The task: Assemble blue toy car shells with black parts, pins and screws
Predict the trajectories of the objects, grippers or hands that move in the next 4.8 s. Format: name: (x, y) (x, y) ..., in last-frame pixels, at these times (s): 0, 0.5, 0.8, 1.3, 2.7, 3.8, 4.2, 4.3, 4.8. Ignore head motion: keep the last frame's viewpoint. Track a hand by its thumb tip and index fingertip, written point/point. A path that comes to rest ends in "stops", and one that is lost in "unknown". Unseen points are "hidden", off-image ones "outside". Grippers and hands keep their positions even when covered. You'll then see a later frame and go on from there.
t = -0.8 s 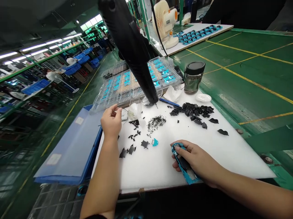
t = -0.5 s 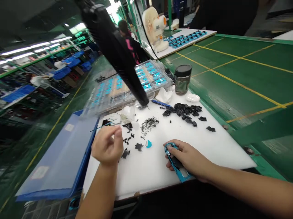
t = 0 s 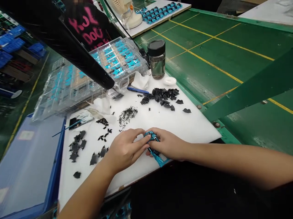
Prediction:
left hand: (145, 145)/(151, 137) (145, 144)/(150, 134) (144, 144)/(150, 135) (144, 144)/(151, 135) (138, 142)/(147, 134) (136, 140)/(144, 134) (137, 143)/(146, 138) (137, 144)/(146, 139) (137, 142)/(145, 136)

